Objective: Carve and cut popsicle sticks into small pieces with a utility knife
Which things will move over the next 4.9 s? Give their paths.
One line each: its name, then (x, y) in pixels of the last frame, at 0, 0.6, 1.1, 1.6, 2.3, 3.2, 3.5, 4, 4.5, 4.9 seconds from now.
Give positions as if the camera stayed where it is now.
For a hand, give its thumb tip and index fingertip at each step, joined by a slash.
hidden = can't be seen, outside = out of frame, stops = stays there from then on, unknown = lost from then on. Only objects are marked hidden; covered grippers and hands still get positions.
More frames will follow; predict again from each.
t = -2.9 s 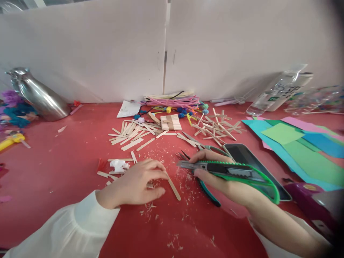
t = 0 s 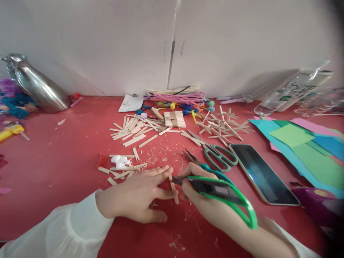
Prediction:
green and black utility knife: (214, 189) (219, 183) (206, 209) (214, 169) (226, 177) (224, 186) (225, 186) (224, 185) (224, 185) (221, 184)
wooden popsicle stick: (174, 188) (173, 188) (173, 188) (173, 188) (171, 185) (178, 191) (181, 183) (181, 184) (178, 187) (178, 187)
left hand: (164, 222)/(177, 198) (164, 217)/(177, 196) (164, 218)/(176, 199) (162, 214)/(176, 198) (174, 212)/(166, 184) (169, 190)/(172, 186) (176, 204)/(175, 179) (177, 227)/(181, 184) (174, 232)/(181, 194) (173, 231)/(181, 195)
right hand: (182, 182)/(183, 188) (186, 177)/(188, 178) (181, 190)/(180, 192) (188, 172)/(188, 170) (191, 173)/(191, 173) (192, 182)/(190, 187) (191, 180)/(189, 183) (194, 179)/(192, 182) (193, 178)/(190, 182) (191, 177)/(190, 182)

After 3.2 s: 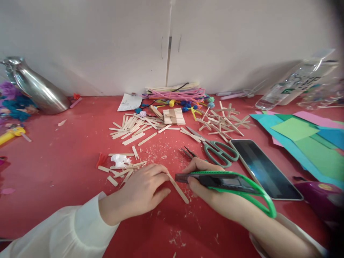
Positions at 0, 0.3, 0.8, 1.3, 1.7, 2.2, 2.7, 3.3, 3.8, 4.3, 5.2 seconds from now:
green and black utility knife: (223, 182) (224, 181) (223, 181) (223, 181) (221, 180) (220, 183) (223, 185) (211, 195) (204, 197) (214, 197) (215, 198)
wooden popsicle stick: (177, 188) (181, 180) (181, 181) (178, 184) stops
left hand: (169, 188)/(171, 183) (175, 201)/(174, 177) (177, 224)/(181, 181) (174, 229)/(181, 191) (172, 228)/(181, 192) (170, 228)/(181, 191) (170, 222)/(181, 192) (172, 231)/(181, 191) (172, 247)/(182, 192) (172, 241)/(182, 192) (174, 241)/(182, 192)
right hand: (191, 178)/(189, 184) (190, 177)/(188, 180) (193, 176)/(191, 179) (192, 175)/(189, 179) (190, 174)/(189, 179) (187, 177)/(188, 182) (214, 191)/(208, 166) (227, 199)/(192, 180) (213, 203)/(187, 188) (209, 197)/(190, 181) (200, 198)/(189, 185)

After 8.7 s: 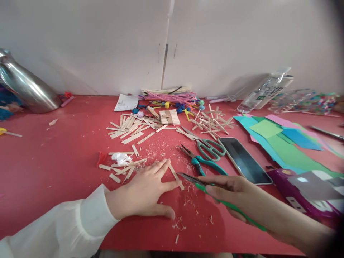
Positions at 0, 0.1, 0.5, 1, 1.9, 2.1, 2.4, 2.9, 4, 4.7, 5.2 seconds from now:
green and black utility knife: (216, 193) (219, 188) (228, 195) (223, 199) (242, 209) (235, 205) (221, 198) (228, 203) (214, 196) (208, 192) (211, 194)
wooden popsicle stick: (176, 177) (176, 179) (178, 183) (176, 181) (187, 195) (184, 193) (181, 194) (176, 184) (180, 186) stops
left hand: (179, 222)/(181, 182) (179, 228)/(180, 181) (167, 176)/(164, 181) (178, 194)/(178, 174) (187, 218)/(186, 177) (186, 218)/(186, 177) (183, 217)/(187, 177) (186, 206)/(179, 164) (175, 254)/(187, 195) outside/(187, 194) outside/(187, 195)
right hand: (204, 186)/(195, 179) (207, 189)/(198, 176) (223, 198)/(206, 180) (217, 198)/(202, 183) (244, 208)/(218, 194) (233, 206)/(214, 193) (220, 198)/(202, 184) (232, 202)/(209, 187) (225, 195)/(196, 181) (222, 210)/(196, 195) (206, 196)/(191, 191)

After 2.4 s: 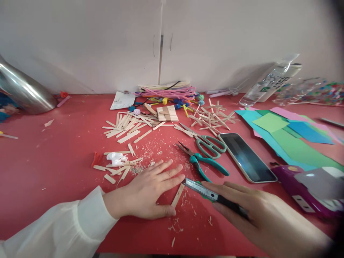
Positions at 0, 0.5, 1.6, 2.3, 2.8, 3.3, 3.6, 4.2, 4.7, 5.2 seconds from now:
green and black utility knife: (220, 199) (227, 205) (212, 198) (206, 193) (209, 196) (215, 197) (210, 195) (211, 194) (218, 208) (215, 209)
wooden popsicle stick: (178, 195) (173, 184) (177, 187) stops
left hand: (180, 220)/(184, 176) (182, 208)/(177, 163) outside/(184, 195) outside/(184, 195) outside/(184, 195) outside/(184, 197) outside/(184, 197) outside/(185, 195) outside/(185, 196) outside/(183, 196)
right hand: (219, 199)/(199, 184) (232, 203)/(207, 188) (223, 197)/(193, 181) (221, 212)/(193, 195) (204, 198)/(188, 192) (209, 198)/(191, 183) (233, 216)/(192, 191) (224, 214)/(190, 193) (204, 202)/(194, 191) (217, 205)/(194, 189)

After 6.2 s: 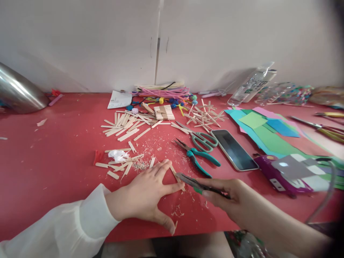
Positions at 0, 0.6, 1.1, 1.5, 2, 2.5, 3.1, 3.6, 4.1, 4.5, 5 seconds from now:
green and black utility knife: (213, 191) (198, 144) (192, 131) (191, 132) (193, 138) (196, 145) (192, 146) (198, 145) (198, 146) (199, 145) (201, 140)
wooden popsicle stick: (177, 178) (176, 176) (171, 161) (172, 158) (170, 155) (183, 153) (175, 150) (180, 150) (184, 160) (183, 149) (183, 150)
left hand: (177, 243)/(184, 185) (171, 177)/(170, 170) (170, 161)/(167, 164) (167, 158)/(166, 163) (166, 153)/(166, 159) (179, 154)/(177, 160) (174, 152)/(173, 155) (177, 152)/(177, 157) (182, 154)/(180, 162) (177, 151)/(175, 155) (177, 148)/(171, 159)
right hand: (200, 192)/(188, 183) (194, 144)/(189, 139) (192, 131)/(187, 130) (189, 132)/(183, 129) unknown

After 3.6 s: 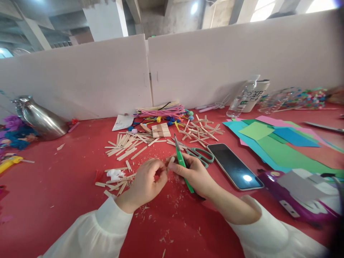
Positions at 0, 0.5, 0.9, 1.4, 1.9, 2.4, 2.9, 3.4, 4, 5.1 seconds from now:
green and black utility knife: (182, 163) (182, 164) (184, 163) (186, 158) (178, 161) (177, 164) (182, 163) (178, 163) (188, 149) (180, 167)
wooden popsicle stick: (166, 168) (169, 179) (169, 167) (170, 169) (167, 171) (166, 171) (168, 171) (166, 170) (170, 156) (163, 168)
left hand: (164, 170)/(163, 176) (166, 173)/(165, 180) (163, 169)/(163, 174) (162, 166)/(156, 178) (166, 172)/(166, 177) (161, 174)/(163, 179) (159, 171)/(161, 180) (159, 169)/(159, 177) (158, 166)/(157, 176) (160, 163)/(156, 178)
right hand: (168, 164)/(170, 165) (167, 164)/(172, 169) (169, 165)/(171, 167) (173, 157)/(177, 161) (171, 166)/(176, 169) (171, 170)/(175, 172) (171, 167)/(175, 168) (173, 169)/(179, 171) (178, 157)/(184, 160) (167, 169)/(172, 172)

